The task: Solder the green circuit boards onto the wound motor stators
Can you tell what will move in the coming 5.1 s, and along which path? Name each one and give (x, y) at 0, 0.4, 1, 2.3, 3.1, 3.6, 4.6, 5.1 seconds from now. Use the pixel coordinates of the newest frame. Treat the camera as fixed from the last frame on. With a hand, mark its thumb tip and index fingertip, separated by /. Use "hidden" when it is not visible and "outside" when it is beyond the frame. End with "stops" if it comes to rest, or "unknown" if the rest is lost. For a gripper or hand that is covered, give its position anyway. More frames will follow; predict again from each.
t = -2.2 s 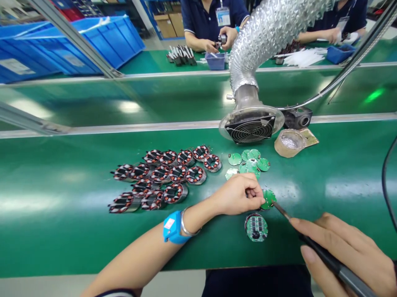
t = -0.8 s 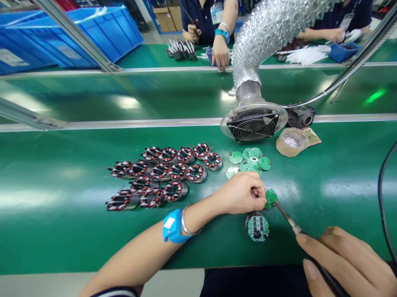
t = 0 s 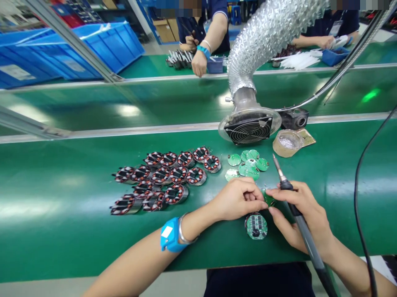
soldering iron: (298, 216) (285, 215) (323, 255) (291, 213) (293, 206) (283, 205) (318, 207) (327, 192)
left hand: (266, 207)/(263, 205) (262, 203)/(260, 206) (256, 204)/(258, 208) (250, 202)/(258, 204) (262, 200)/(263, 203) (261, 192)/(257, 196) (254, 195)/(256, 198) (253, 195)/(255, 198)
right hand: (275, 205)/(270, 196) (275, 205)/(264, 201) (309, 244)/(292, 227) (276, 203)/(267, 198) (274, 199)/(266, 187) (272, 194)/(258, 187) (298, 205)/(286, 204) (308, 187)/(299, 181)

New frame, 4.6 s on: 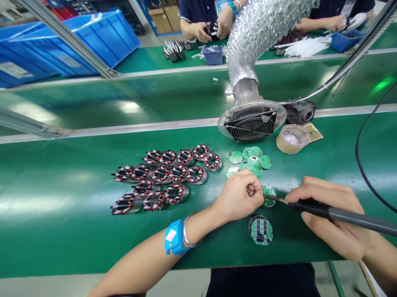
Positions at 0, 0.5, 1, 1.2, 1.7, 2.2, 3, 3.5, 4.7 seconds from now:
soldering iron: (329, 212) (339, 196) (302, 206) (298, 206) (305, 203) (298, 207) (289, 203) (297, 198) (295, 209)
round green circuit board: (269, 196) (269, 196) (270, 195) (269, 195) (269, 198) (261, 196) (257, 192) (266, 189) (269, 196)
left hand: (256, 195)/(259, 198) (256, 195)/(258, 199) (260, 197)/(260, 196) (259, 197)/(260, 195) (215, 161)/(217, 166) (247, 207)/(249, 192) (255, 197)/(255, 195) (269, 214)/(271, 192) (276, 212)/(260, 195)
right hand: (305, 209)/(291, 208) (317, 190)/(307, 183) (280, 199)/(276, 187) (275, 204)/(270, 191) (279, 198)/(277, 190) (271, 197)/(265, 195) (270, 199)/(260, 193) (274, 198)/(268, 183) (273, 205)/(268, 191)

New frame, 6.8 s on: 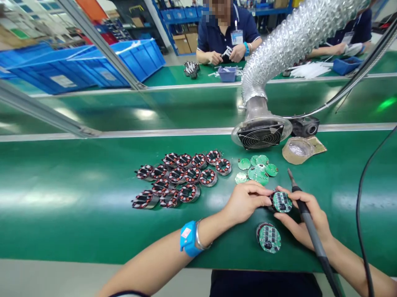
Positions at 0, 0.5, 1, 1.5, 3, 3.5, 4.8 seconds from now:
soldering iron: (306, 216) (302, 219) (312, 219) (311, 211) (299, 216) (303, 221) (324, 223)
round green circuit board: (282, 201) (281, 200) (286, 202) (274, 196) hidden (276, 206) (274, 205)
wound motor stator: (279, 202) (278, 200) (281, 195) (275, 202) (274, 203) (268, 209) (273, 208)
left hand: (276, 204)/(274, 194) (275, 197)/(272, 196) (279, 206)/(275, 197) (282, 216)/(279, 185) (272, 192)/(272, 200) (278, 223)/(273, 188) (278, 256)/(277, 222)
right hand: (277, 213)/(288, 197) (277, 210)/(286, 196) (284, 212)/(295, 207) (279, 216)/(295, 192) (282, 209)/(279, 193) (281, 216)/(281, 199) (297, 208)/(300, 199)

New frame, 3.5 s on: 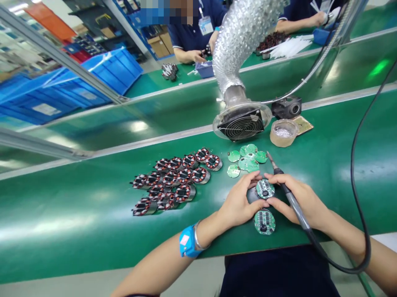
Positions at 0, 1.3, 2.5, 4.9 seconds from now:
soldering iron: (291, 198) (311, 196) (296, 223) hidden
round green circuit board: (265, 189) (194, 106) stops
wound motor stator: (259, 193) (197, 110) stops
stator with green circuit board attached: (264, 221) (260, 220) (261, 216) (187, 106)
left hand: (270, 205)/(262, 173) (269, 234)/(268, 204) (244, 196)/(259, 200) (207, 134)/(205, 124)
right hand: (271, 198)/(269, 182) (285, 188)/(286, 179) (272, 219)/(269, 200) unknown

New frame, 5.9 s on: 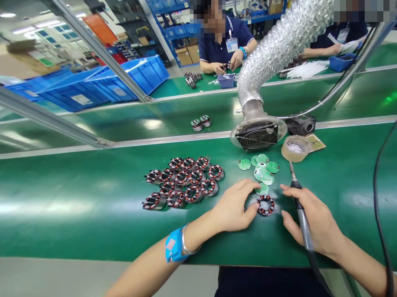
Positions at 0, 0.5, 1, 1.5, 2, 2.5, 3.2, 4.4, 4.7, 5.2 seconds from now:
soldering iron: (301, 214) (293, 221) (301, 217) (304, 216) (300, 218) (304, 218) (304, 225) (308, 220) (309, 219) (302, 215)
wound motor stator: (265, 205) (274, 214) (278, 211) (275, 208) (276, 210) (283, 210) hidden (275, 207) (280, 209) (278, 211)
round green circuit board: (262, 189) (262, 189) (262, 189) (262, 189) (262, 189) (263, 189) (280, 213) (281, 203) stops
left hand: (257, 208)/(262, 195) (270, 209)/(267, 209) (270, 207)/(262, 209) (277, 240)/(262, 222) (278, 230)/(265, 225) (259, 193)/(251, 188) (282, 206)/(279, 179) (266, 205)/(269, 205) (284, 211)/(274, 209) (280, 207)/(276, 209)
right hand: (283, 211)/(282, 196) (277, 222)/(276, 203) (280, 223)/(279, 201) (276, 223)/(283, 201) (272, 219)/(282, 200) (284, 220)/(284, 203) (285, 222)/(274, 214) (279, 226)/(281, 197) (289, 212)/(284, 198) (289, 206)/(278, 197)

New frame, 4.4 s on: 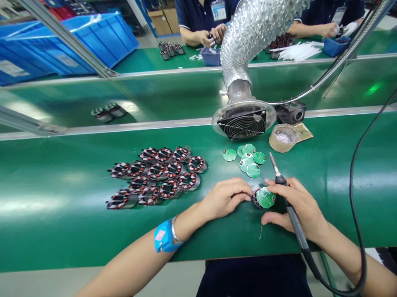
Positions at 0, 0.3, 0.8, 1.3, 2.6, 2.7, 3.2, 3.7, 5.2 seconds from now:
soldering iron: (292, 213) (293, 212) (287, 208) (322, 242) (306, 218) (293, 213) (293, 213) (286, 217) (336, 254)
left hand: (251, 197)/(254, 197) (268, 204)/(259, 202) (265, 200)/(261, 202) (258, 201)/(259, 204) (259, 202)/(259, 204) (256, 200)/(259, 200) (265, 210)/(265, 210) (262, 205)/(259, 208) (264, 206)/(266, 207)
right hand: (263, 218)/(267, 190) (274, 204)/(269, 191) (274, 199)/(263, 190) (313, 236)/(294, 213) (286, 205)/(276, 192) (275, 206)/(266, 196) (276, 205)/(268, 194) (275, 205)/(261, 202) (320, 247)/(307, 233)

